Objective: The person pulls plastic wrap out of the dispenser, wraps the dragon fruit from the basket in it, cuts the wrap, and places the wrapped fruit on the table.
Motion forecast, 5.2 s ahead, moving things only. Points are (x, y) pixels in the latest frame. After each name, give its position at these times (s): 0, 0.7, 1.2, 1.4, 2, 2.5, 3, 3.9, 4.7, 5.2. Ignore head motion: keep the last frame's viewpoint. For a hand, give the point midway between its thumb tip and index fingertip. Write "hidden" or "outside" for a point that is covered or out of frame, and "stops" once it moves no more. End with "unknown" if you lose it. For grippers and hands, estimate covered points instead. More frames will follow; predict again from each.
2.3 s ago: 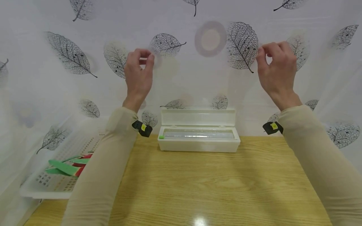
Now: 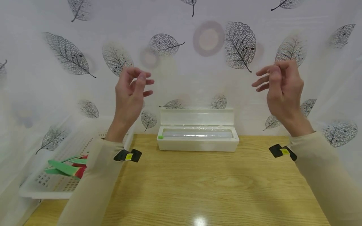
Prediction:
clear plastic wrap sheet: (202, 100) (202, 106) (202, 108) (202, 110) (201, 115) (201, 122) (201, 131) (200, 149) (201, 164) (201, 169)
left hand: (143, 74) (144, 83) (147, 88) (148, 90) (151, 98) (152, 107) (154, 121) (157, 145) (167, 175) (168, 183)
right hand: (270, 67) (270, 77) (267, 81) (265, 83) (260, 90) (256, 100) (252, 114) (247, 140) (241, 169) (238, 179)

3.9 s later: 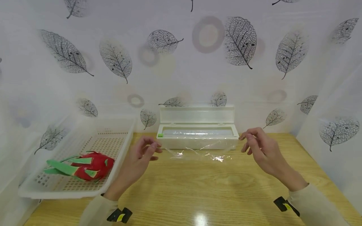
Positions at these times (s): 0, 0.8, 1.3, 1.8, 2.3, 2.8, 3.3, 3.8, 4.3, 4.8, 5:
clear plastic wrap sheet: (200, 148) (201, 163) (201, 168) (201, 171) (201, 175) (200, 177) stops
left hand: (156, 144) (167, 174) (168, 182) (161, 182) (159, 197) (160, 209) (163, 209) (159, 209) (160, 207) (158, 206) (157, 207)
right hand: (247, 138) (242, 168) (238, 178) (247, 184) (245, 201) (245, 211) (242, 209) (248, 215) (245, 208) (248, 214) (248, 213)

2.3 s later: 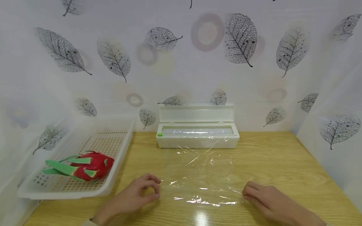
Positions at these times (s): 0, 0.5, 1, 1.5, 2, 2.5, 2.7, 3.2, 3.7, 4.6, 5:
left hand: (159, 197) (160, 209) (162, 209) (159, 209) (160, 206) (157, 206) (157, 207) (159, 197) (192, 171) (191, 179) (192, 176)
right hand: (245, 200) (245, 210) (242, 208) (248, 214) (245, 207) (248, 213) (248, 212) (252, 199) (227, 161) (227, 155) (228, 157)

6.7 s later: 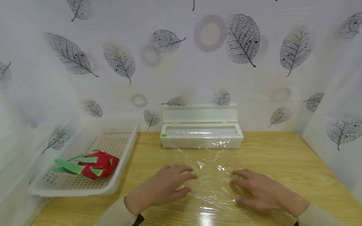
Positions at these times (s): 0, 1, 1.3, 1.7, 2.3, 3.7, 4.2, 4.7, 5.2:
left hand: (193, 184) (193, 177) (188, 170) (178, 166) (150, 158) (110, 170) (108, 167) stops

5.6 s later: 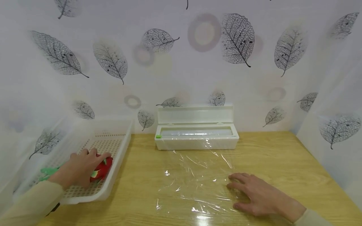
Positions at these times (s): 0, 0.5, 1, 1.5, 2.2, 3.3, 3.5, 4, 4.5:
red dragon fruit with green tips: (90, 168) (89, 158) (92, 154) (94, 151) (99, 150) (109, 152) (111, 153) (115, 154) (120, 154)
left hand: (100, 170) (101, 161) (103, 157) (103, 155) (108, 153) (120, 155) (121, 156) (124, 158) (129, 157)

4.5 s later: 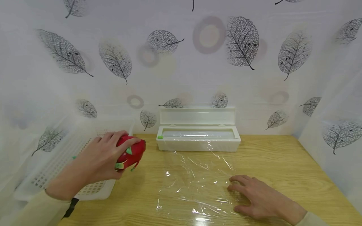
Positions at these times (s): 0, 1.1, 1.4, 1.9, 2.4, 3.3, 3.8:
red dragon fruit with green tips: (124, 153) (136, 156) (141, 158) (148, 160) (155, 165) (167, 169) (173, 169)
left hand: (131, 156) (143, 160) (148, 161) (154, 165) (162, 170) (173, 175) (178, 177)

